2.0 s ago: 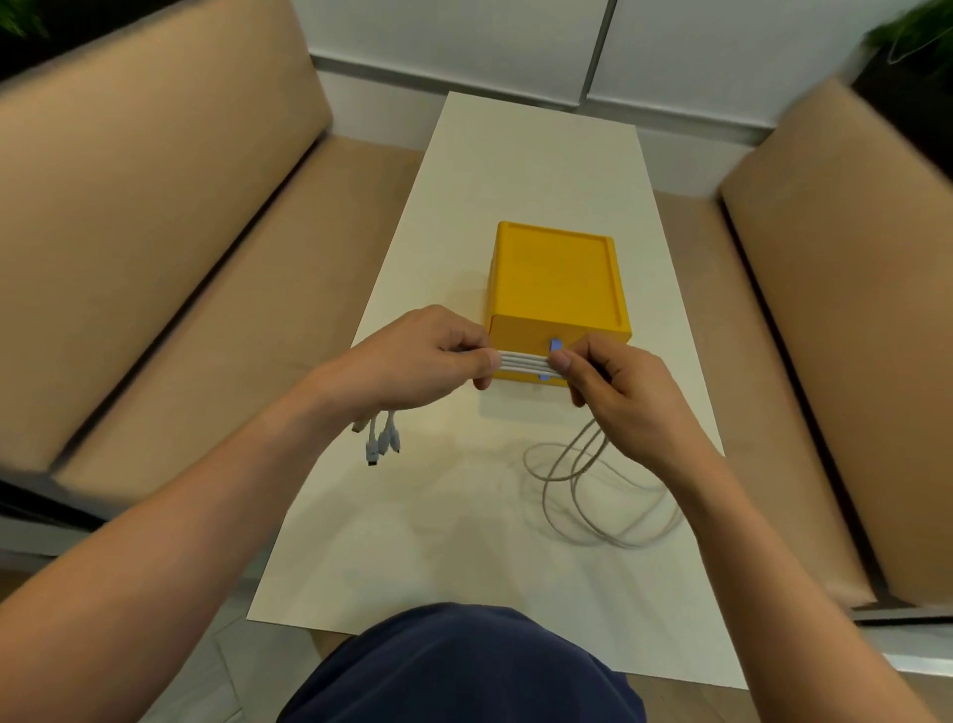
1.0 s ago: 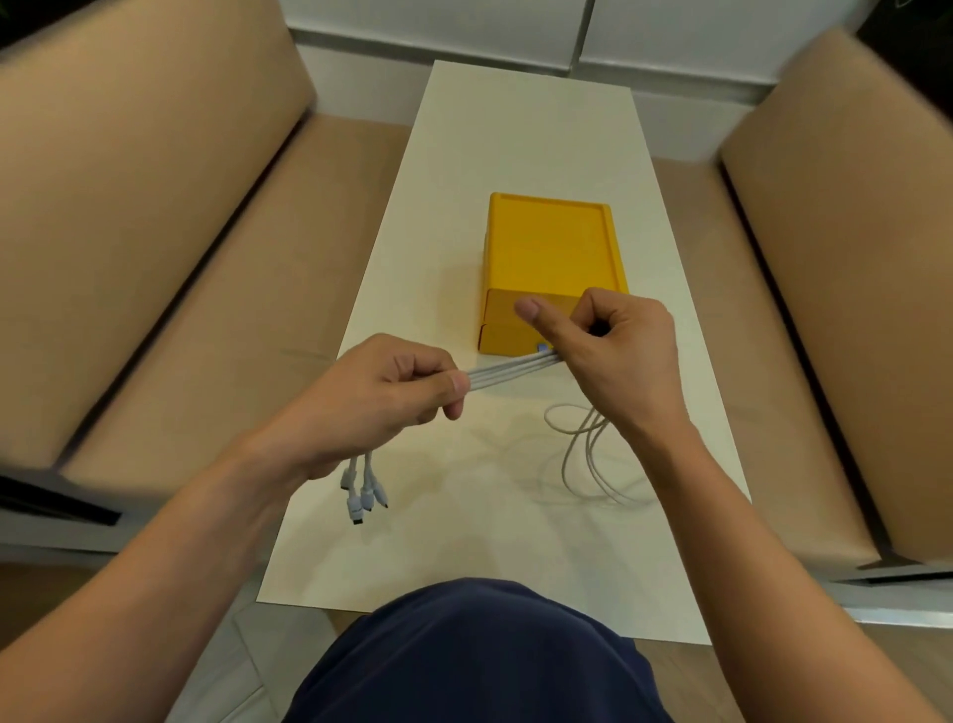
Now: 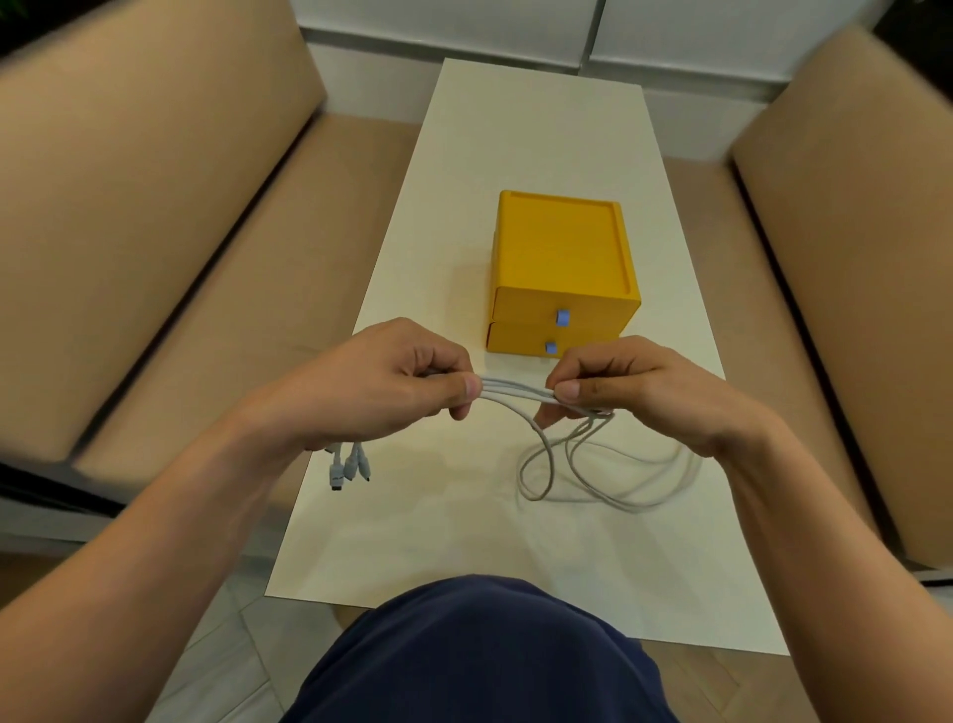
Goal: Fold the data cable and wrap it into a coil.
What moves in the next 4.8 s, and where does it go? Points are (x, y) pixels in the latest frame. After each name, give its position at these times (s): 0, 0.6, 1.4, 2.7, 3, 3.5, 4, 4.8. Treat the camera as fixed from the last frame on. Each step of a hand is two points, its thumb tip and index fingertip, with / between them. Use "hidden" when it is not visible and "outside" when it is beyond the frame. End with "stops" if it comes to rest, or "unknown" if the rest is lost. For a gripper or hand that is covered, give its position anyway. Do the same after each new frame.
bundle of white data cables: (517, 391) (505, 368) (544, 321) (532, 393) (530, 379) (549, 362) (540, 367) (494, 380)
left hand: (474, 380)/(455, 418) (464, 355)/(447, 395) (500, 314)/(484, 348) (506, 411)/(503, 457) (510, 389)/(504, 435) (543, 371)/(540, 413) (500, 372)/(486, 415) (472, 361)/(460, 414)
right hand: (561, 389)/(553, 405) (540, 392)/(513, 379) (584, 261)/(586, 351) (564, 310)/(545, 296) (556, 298)/(538, 294) (563, 297)/(545, 301) (554, 304)/(541, 313) (526, 371)/(536, 396)

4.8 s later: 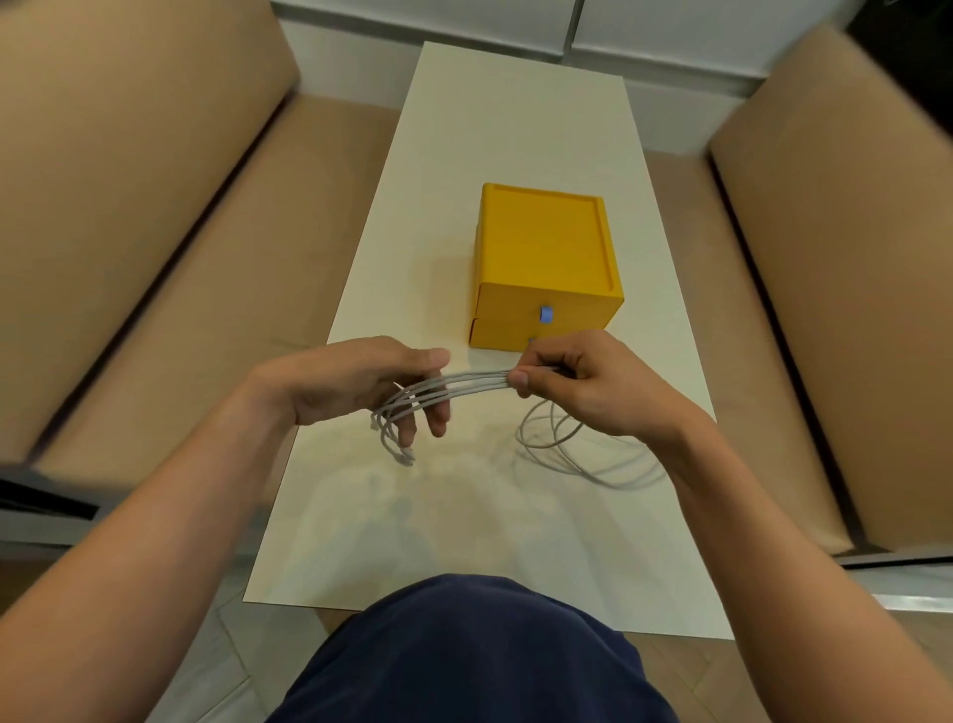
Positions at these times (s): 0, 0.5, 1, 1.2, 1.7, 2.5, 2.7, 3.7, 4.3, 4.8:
bundle of white data cables: (479, 382) (506, 360) (510, 359) (510, 361) (516, 350) (537, 355) (536, 363) (508, 353) (539, 349) (529, 393)
left hand: (457, 363)/(445, 416) (504, 352)/(498, 382) (486, 347)/(477, 375) (483, 342)/(474, 373) (475, 337)/(476, 364) (495, 357)/(480, 391) (485, 365)/(471, 400) (464, 341)/(450, 373) (493, 366)/(478, 403) (495, 421)/(476, 458)
right hand: (511, 372)/(521, 398) (510, 362)/(513, 381) (527, 375)/(529, 370) (523, 380)/(539, 372) (550, 312)/(570, 377) (595, 269)/(605, 356) (589, 268)/(625, 354) (555, 346)/(563, 385) (603, 287)/(616, 335) (599, 314)/(612, 364)

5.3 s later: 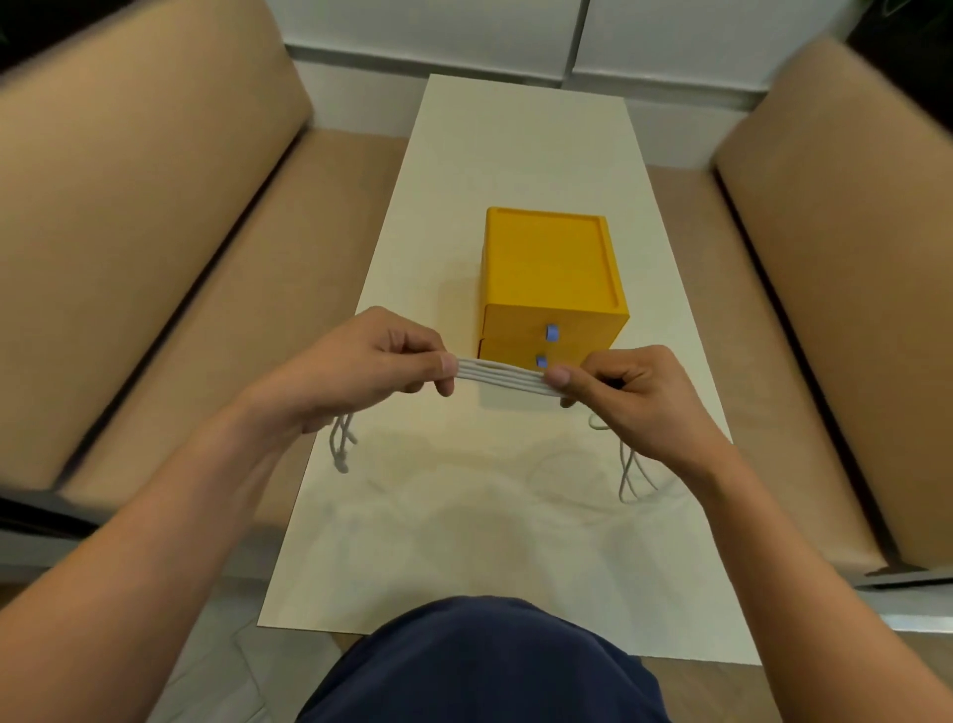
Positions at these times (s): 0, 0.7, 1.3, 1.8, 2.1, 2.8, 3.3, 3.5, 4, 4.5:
bundle of white data cables: (503, 376) (508, 377) (504, 380) (519, 366) (534, 356) (528, 378) (516, 354) (518, 356) (562, 354) (559, 377)
left hand: (454, 362)/(445, 396) (468, 384)/(464, 417) (454, 381)/(439, 422) (498, 365)/(502, 405) (524, 350)/(517, 393) (498, 359)/(493, 383) (486, 340)/(478, 366) (492, 343)/(481, 368) (518, 340)/(504, 364) (532, 388)/(519, 424)
right hand: (551, 370)/(564, 405) (557, 356)/(554, 372) (559, 371)/(570, 400) (548, 358)/(557, 387) (546, 350)/(554, 374) (546, 395)/(533, 403) (535, 366)/(539, 387) (541, 374)/(540, 378) (608, 282)/(591, 371) (597, 293)/(625, 364)

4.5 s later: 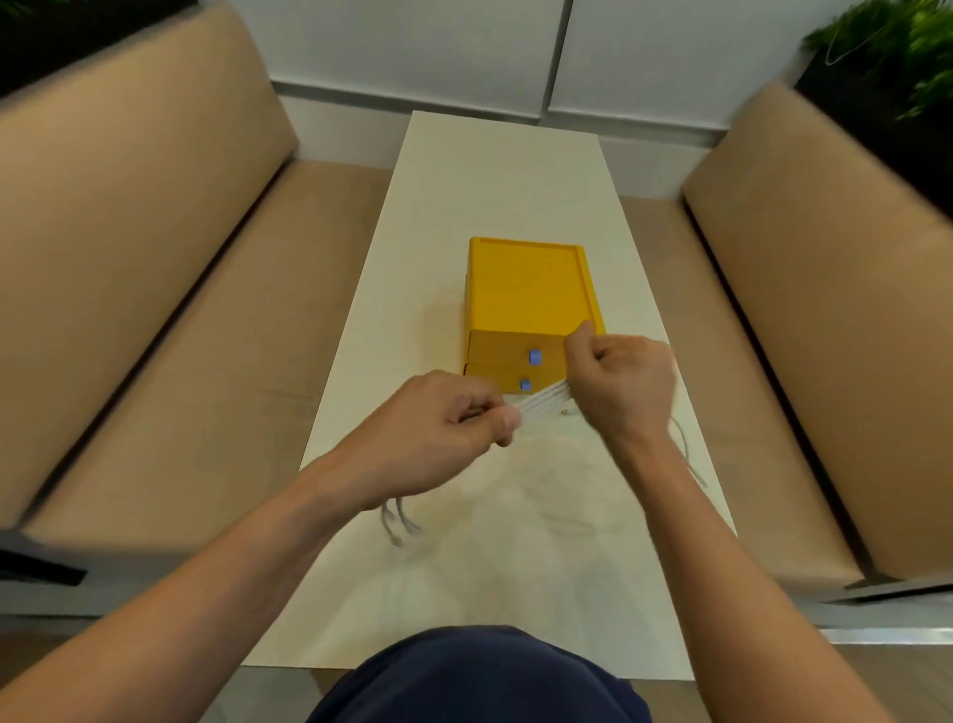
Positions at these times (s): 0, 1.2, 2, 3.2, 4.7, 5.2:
bundle of white data cables: (542, 400) (492, 403) (461, 409) (514, 437) (512, 446) (495, 436)
left hand: (517, 411)/(505, 446) (445, 396)/(432, 426) (422, 405)/(390, 438) (494, 424)/(483, 450) (488, 452)/(472, 483) (462, 436)/(449, 464)
right hand: (576, 319)/(604, 386) (537, 403)/(544, 427) (501, 404)/(503, 427) (528, 446)/(541, 441) (534, 372)/(569, 430) (507, 400)/(551, 444)

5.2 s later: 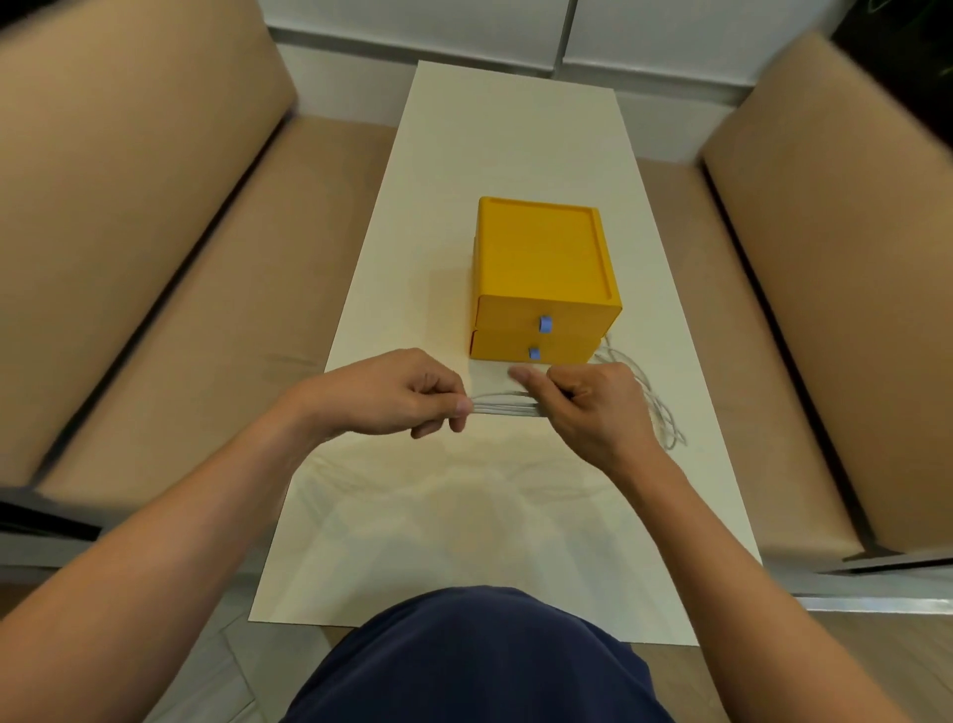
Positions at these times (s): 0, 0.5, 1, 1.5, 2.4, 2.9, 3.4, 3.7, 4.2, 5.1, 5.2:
bundle of white data cables: (506, 404) (495, 408) (477, 399) (490, 408) (545, 399) (531, 398) (513, 397) (516, 391) (512, 409) (526, 395) (521, 394)
left hand: (472, 404)/(458, 432) (467, 401)/(448, 425) (441, 391)/(427, 416) (454, 401)/(444, 420) (485, 386)/(472, 421) (503, 388)/(490, 413) (489, 388)/(478, 412) (492, 389)/(481, 409) (498, 409)/(480, 425) (501, 396)/(477, 436) (495, 394)/(473, 428)
right hand: (519, 367)/(564, 414) (528, 413)/(527, 415) (517, 397)/(508, 416) (527, 412)/(529, 420) (613, 404)/(607, 408) (569, 401)/(545, 380) (538, 409)/(525, 412) (540, 403)/(536, 395) (526, 404)/(530, 410) (546, 321)/(590, 382) (548, 319)/(579, 379)

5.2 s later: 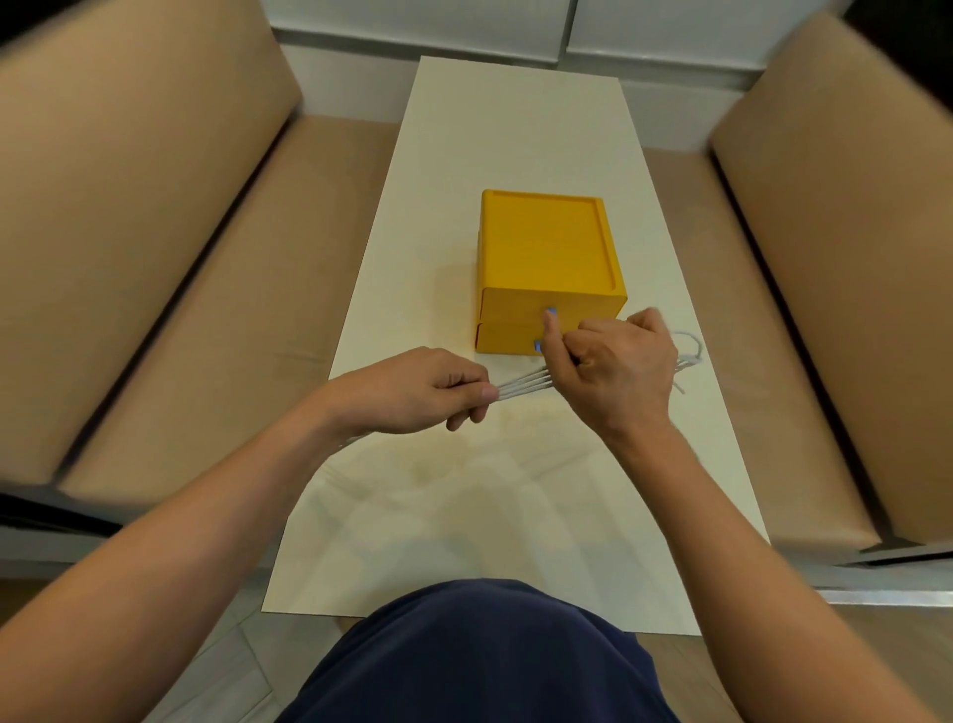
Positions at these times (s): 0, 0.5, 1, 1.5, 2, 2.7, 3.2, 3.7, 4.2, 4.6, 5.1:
bundle of white data cables: (524, 385) (522, 367) (502, 359) (508, 367) (520, 394) (561, 353) (540, 398) (523, 381) (526, 385) (524, 386) (516, 377)
left hand: (498, 386)/(477, 420) (494, 376)/(466, 409) (469, 348)/(441, 380) (479, 355)/(452, 385) (508, 395)/(486, 430) (519, 362)/(489, 401) (519, 386)/(488, 417) (506, 379)/(477, 413) (500, 379)/(471, 411) (501, 379)/(468, 414) (499, 365)/(481, 388)
right hand: (550, 310)/(581, 369) (574, 280)/(594, 344) (531, 366)/(543, 389) (546, 367)/(573, 409) (541, 376)/(576, 413) (664, 286)/(704, 319) (566, 417)/(546, 366) (548, 373)/(537, 380) (553, 379)/(548, 385) (552, 389)/(533, 380) (537, 376)/(542, 395)

